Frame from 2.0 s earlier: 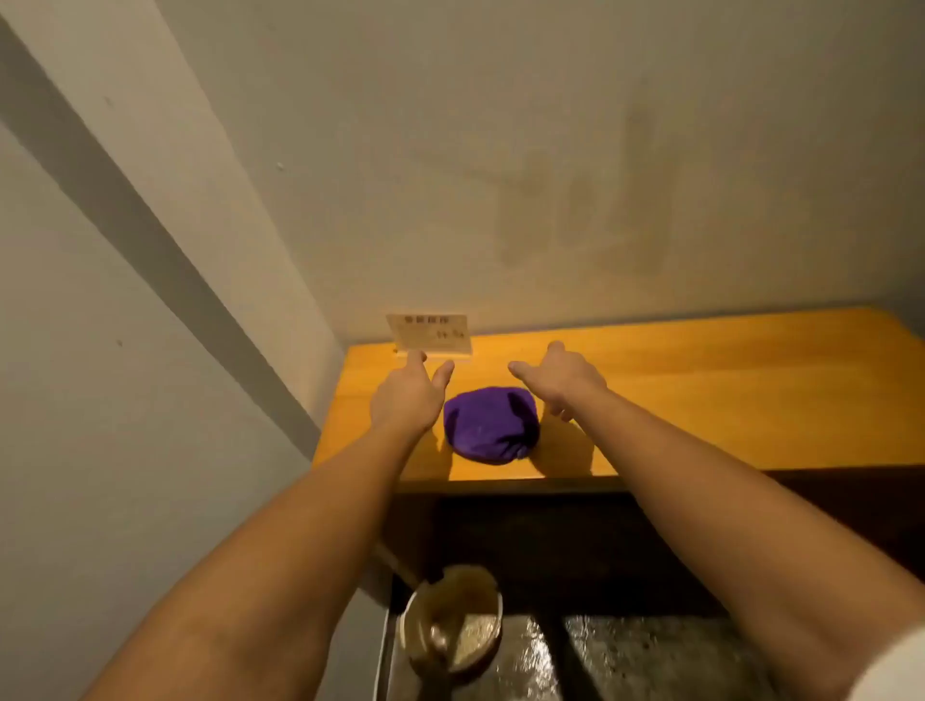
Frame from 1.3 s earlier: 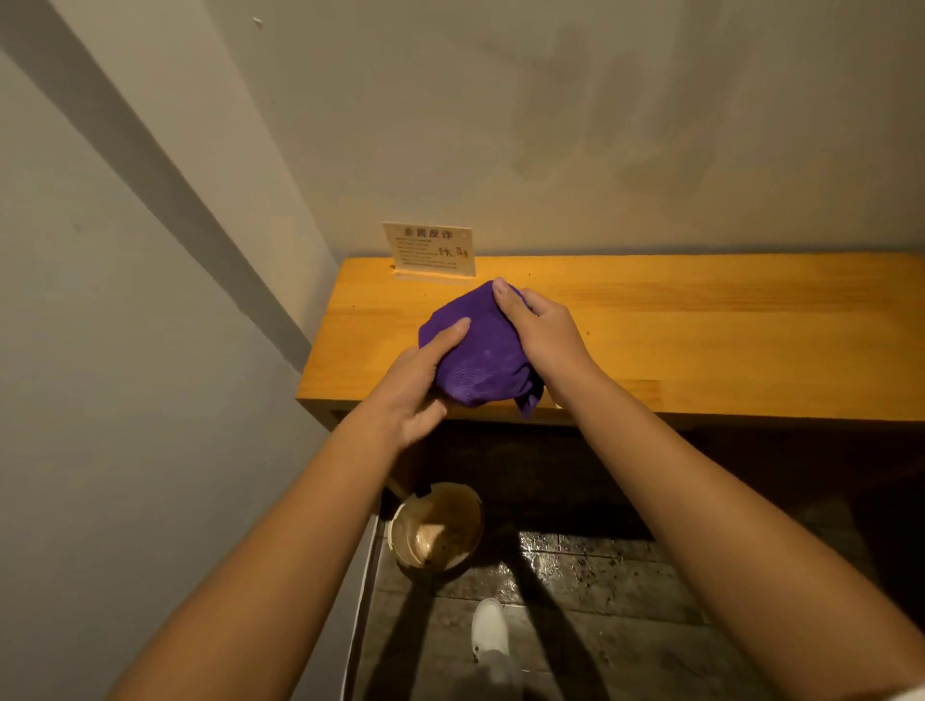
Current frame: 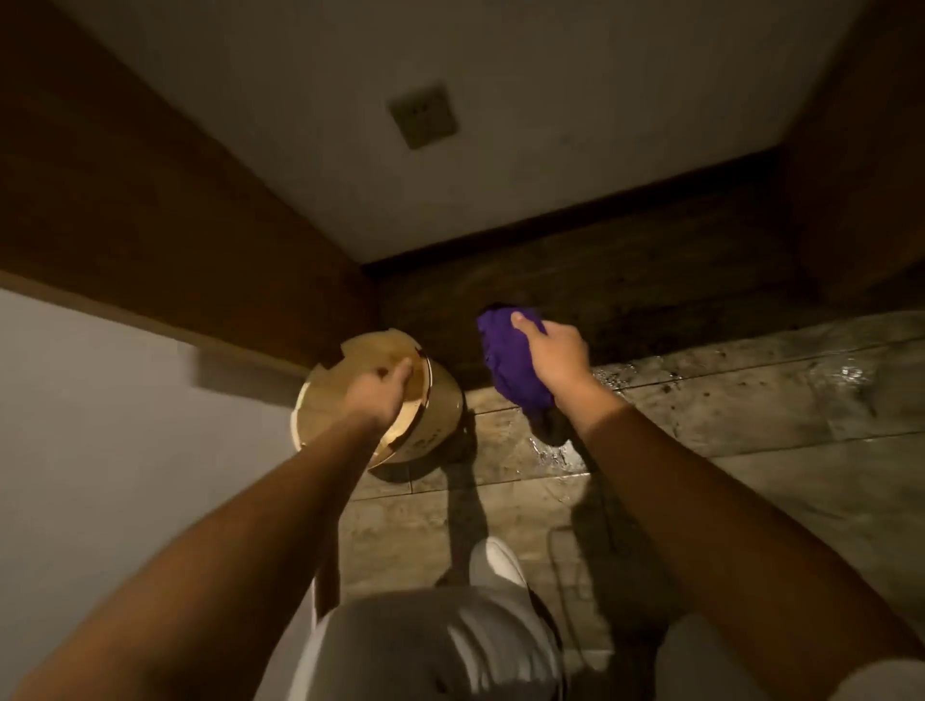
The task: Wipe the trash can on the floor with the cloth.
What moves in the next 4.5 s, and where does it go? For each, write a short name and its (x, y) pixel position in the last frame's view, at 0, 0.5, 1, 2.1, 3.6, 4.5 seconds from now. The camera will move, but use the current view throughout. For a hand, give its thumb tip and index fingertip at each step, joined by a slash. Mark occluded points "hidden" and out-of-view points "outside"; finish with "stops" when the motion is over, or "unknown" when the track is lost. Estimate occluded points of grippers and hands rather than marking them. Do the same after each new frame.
purple cloth: (515, 357) (491, 352) (439, 374) (530, 380) (432, 384) (521, 395)
beige plastic trash can: (384, 405) (388, 396) (451, 401) (452, 395) (466, 386) (457, 411)
left hand: (409, 356)/(397, 377) (429, 381)/(427, 371) (384, 379)/(411, 385) (380, 384)/(410, 395) (414, 386)/(430, 380) (392, 399)/(417, 414)
right hand: (512, 314)/(511, 344) (486, 315)/(494, 311) (432, 343)/(428, 317) (533, 362)/(533, 352) (418, 386)/(416, 359) (510, 382)/(512, 370)

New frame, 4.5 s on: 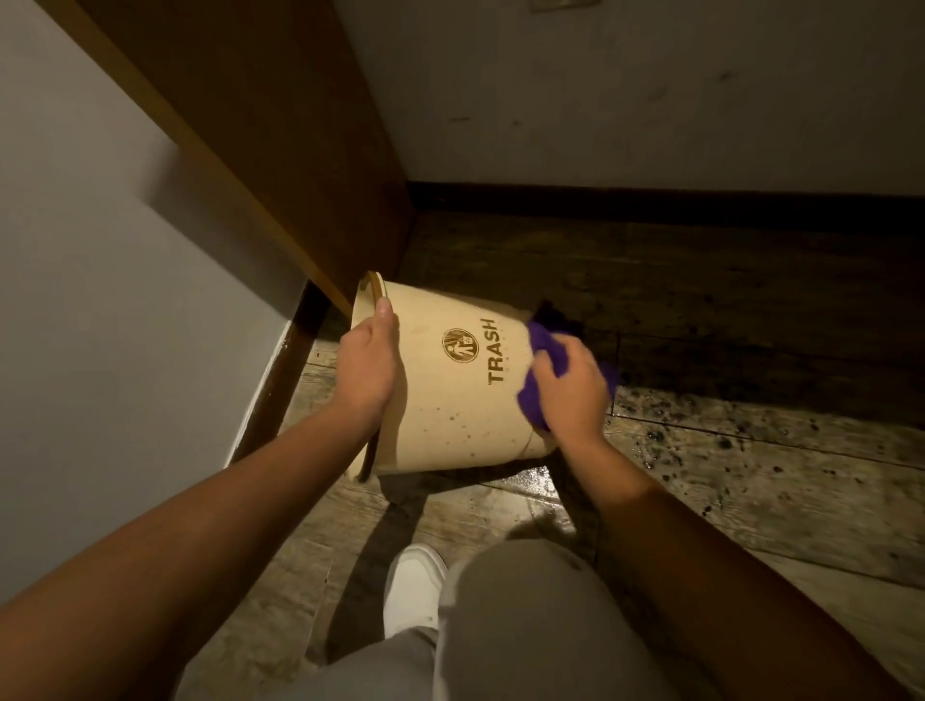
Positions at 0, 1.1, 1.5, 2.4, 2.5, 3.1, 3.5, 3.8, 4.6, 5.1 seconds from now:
purple cloth: (549, 376) (455, 330) (435, 331) (496, 341) (555, 352) (466, 319) (560, 343) (523, 317) (488, 339) (547, 365)
beige plastic trash can: (455, 379) (479, 391) (476, 379) (480, 363) (477, 364) (479, 342) (452, 357) (450, 352) (462, 354) (442, 363)
left hand: (384, 299)/(408, 338) (383, 334)/(411, 365) (406, 318)/(435, 319) (397, 284)/(417, 319) (391, 291)/(407, 317) (414, 260)/(446, 276) (373, 265)/(389, 295) (428, 290)/(445, 295) (423, 310)/(462, 321) (360, 311)/(407, 330)
right hand: (543, 353)/(548, 342) (451, 300)/(461, 271) (430, 308)/(433, 275) (481, 344)/(493, 313) (552, 347)/(559, 330) (450, 324)/(450, 276) (567, 319)/(582, 301) (530, 299)/(537, 264) (489, 337)/(491, 297) (550, 350)/(561, 330)

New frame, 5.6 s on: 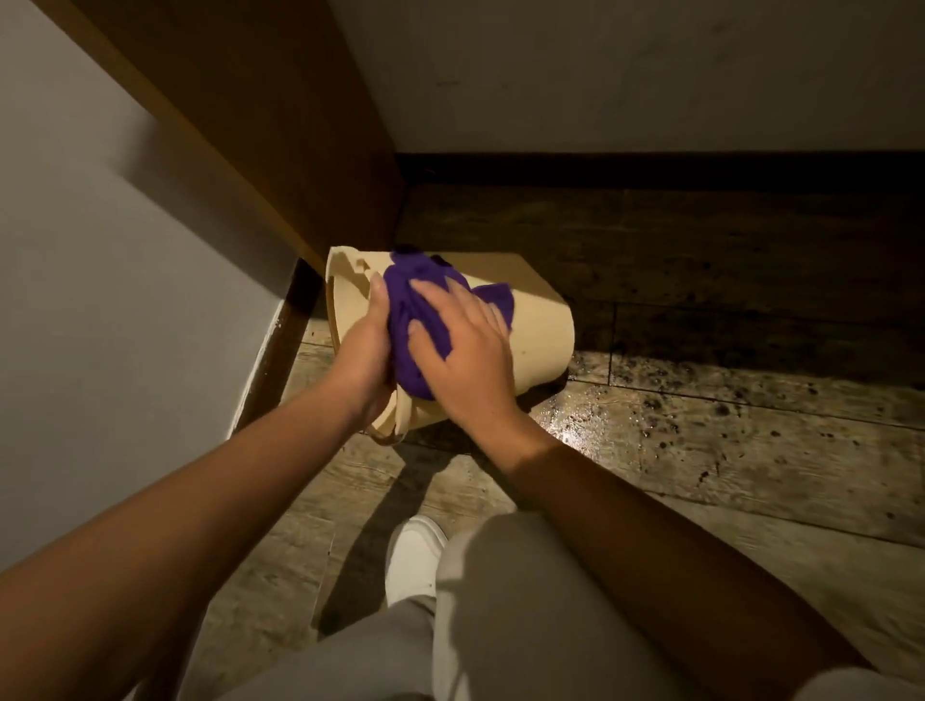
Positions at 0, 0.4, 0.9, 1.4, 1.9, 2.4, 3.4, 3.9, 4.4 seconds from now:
purple cloth: (428, 318) (553, 349) (445, 303) (485, 309) (508, 328) (549, 406) (392, 325) (547, 348) (473, 379)
beige plastic trash can: (448, 335) (426, 341) (435, 340) (431, 327) (416, 321) (419, 329) (426, 325) (397, 319) (372, 365)
left hand: (385, 281)/(432, 297) (356, 268)/(378, 294) (358, 260)/(385, 285) (382, 255)/(397, 274) (341, 235)/(355, 265) (319, 250)/(333, 280) (350, 237)/(375, 276) (341, 270)/(349, 271) (344, 252)/(342, 238)
right hand: (416, 319)/(420, 282) (555, 337)/(572, 310) (441, 292)/(443, 269) (487, 303)/(494, 270) (501, 321)/(514, 276) (534, 386)/(542, 362) (370, 337)/(379, 279) (543, 316)/(560, 300) (451, 345)/(462, 309)

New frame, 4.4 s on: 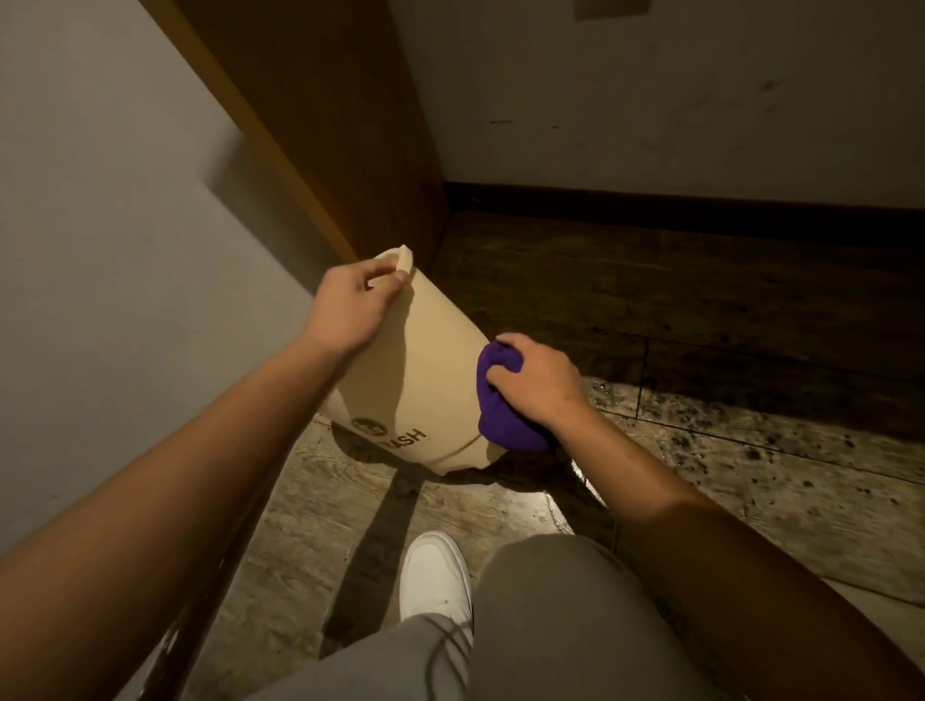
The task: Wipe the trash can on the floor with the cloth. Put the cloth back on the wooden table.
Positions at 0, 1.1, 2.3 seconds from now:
purple cloth: (506, 397) (524, 406) hidden
beige plastic trash can: (419, 373) (405, 336) hidden
left hand: (402, 267)/(399, 255) (348, 245)/(346, 245) unknown
right hand: (489, 363)/(501, 330) (495, 381)/(509, 354) unknown

